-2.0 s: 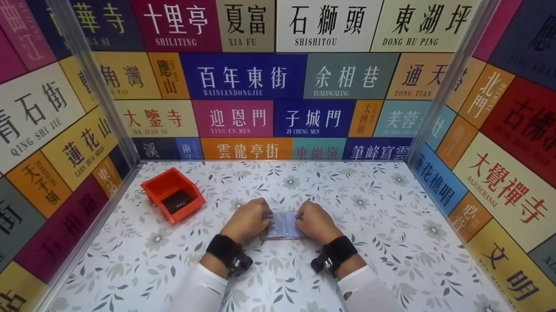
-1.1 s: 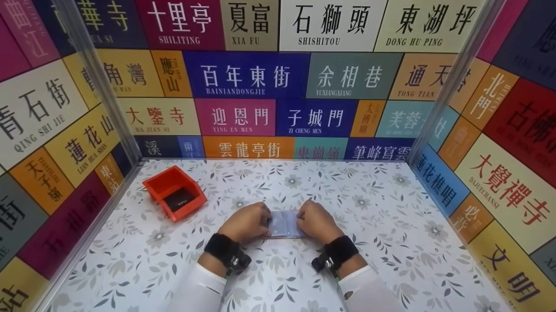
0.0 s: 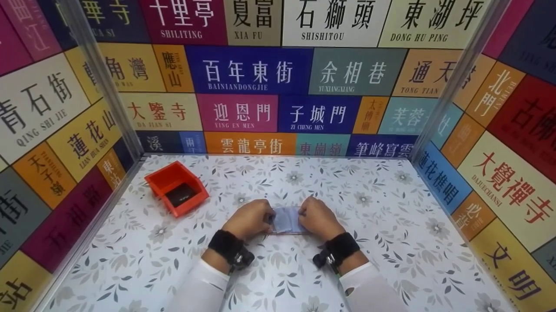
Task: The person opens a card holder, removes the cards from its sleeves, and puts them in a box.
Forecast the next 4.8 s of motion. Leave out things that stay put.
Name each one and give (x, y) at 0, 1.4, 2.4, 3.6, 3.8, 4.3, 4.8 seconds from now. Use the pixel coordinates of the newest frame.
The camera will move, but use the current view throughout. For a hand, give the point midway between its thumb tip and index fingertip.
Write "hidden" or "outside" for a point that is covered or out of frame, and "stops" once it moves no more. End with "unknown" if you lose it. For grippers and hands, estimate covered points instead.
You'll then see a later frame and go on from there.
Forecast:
right hand: (306, 211) (283, 218) (304, 203) (297, 213) (297, 213) (296, 209) (293, 206)

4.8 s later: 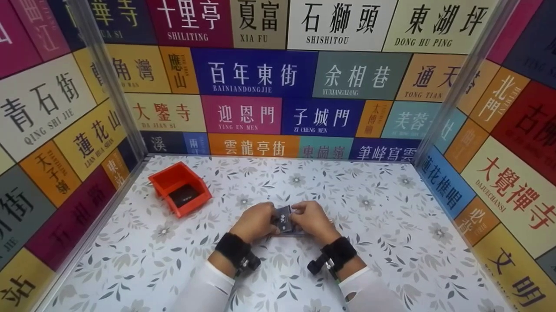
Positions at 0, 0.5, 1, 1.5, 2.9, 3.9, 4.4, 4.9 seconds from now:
black card with white print: (284, 219) (284, 218) (285, 217) (295, 201) (289, 202) (273, 194) (230, 185) (198, 181)
left hand: (283, 224) (283, 224) (283, 225) (283, 223) (289, 198) (276, 190) (233, 182) (197, 181)
right hand: (296, 208) (296, 207) (291, 212) (303, 199) (294, 203) (307, 216) stops

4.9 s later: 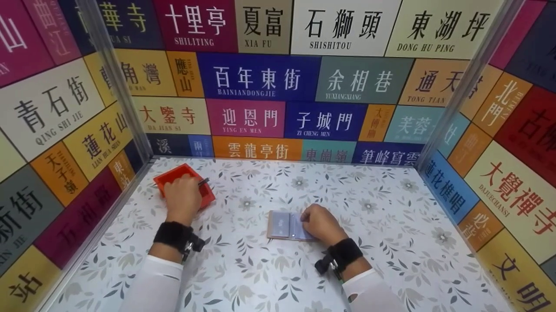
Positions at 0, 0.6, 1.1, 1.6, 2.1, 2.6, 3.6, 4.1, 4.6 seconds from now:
black card with white print: (202, 183) (197, 190) (194, 192) (191, 194) stops
left hand: (200, 183) (193, 187) (203, 192) (212, 192) (263, 202) (284, 213) (283, 227) stops
right hand: (309, 218) (309, 219) (309, 219) (309, 219) (309, 219) (309, 219) (309, 219) (309, 219) (293, 215)

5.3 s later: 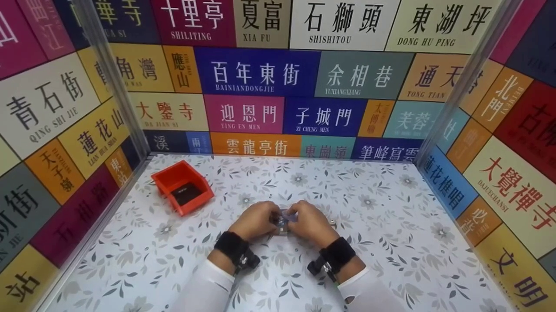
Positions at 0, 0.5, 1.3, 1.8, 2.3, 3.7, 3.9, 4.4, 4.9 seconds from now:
black card with white print: (282, 225) (282, 225) (282, 225) (285, 220) (287, 219) (297, 202) (297, 200) (292, 200) (291, 200)
left hand: (285, 221) (284, 222) (283, 222) (286, 222) (286, 223) (287, 221) (286, 220) (287, 199) (290, 194)
right hand: (295, 216) (313, 209) (300, 214) (299, 213) (298, 211) (306, 200) (306, 198) (301, 198) (299, 201)

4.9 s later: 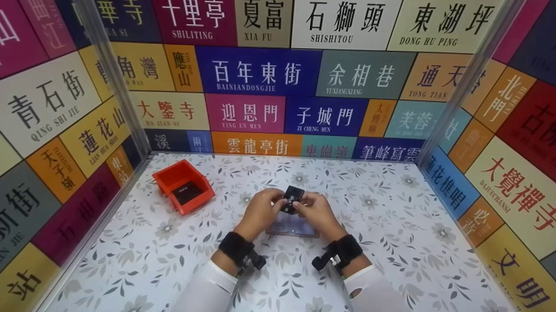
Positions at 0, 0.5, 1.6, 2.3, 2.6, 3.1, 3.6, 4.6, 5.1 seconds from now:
black card with white print: (292, 199) (288, 197) (237, 183) (199, 180) (200, 187) hidden hidden (187, 192) (187, 192)
left hand: (291, 194) (288, 193) (239, 179) (197, 177) (197, 184) (206, 191) (213, 191) (281, 202) (280, 218)
right hand: (300, 200) (300, 201) (309, 214) stops

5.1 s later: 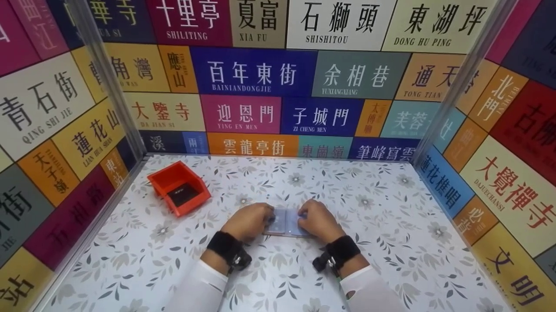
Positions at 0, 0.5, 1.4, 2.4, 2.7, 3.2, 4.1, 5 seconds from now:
right hand: (305, 215) (305, 214) (287, 218) (304, 209) (311, 212) (296, 215) (296, 213) (291, 211)

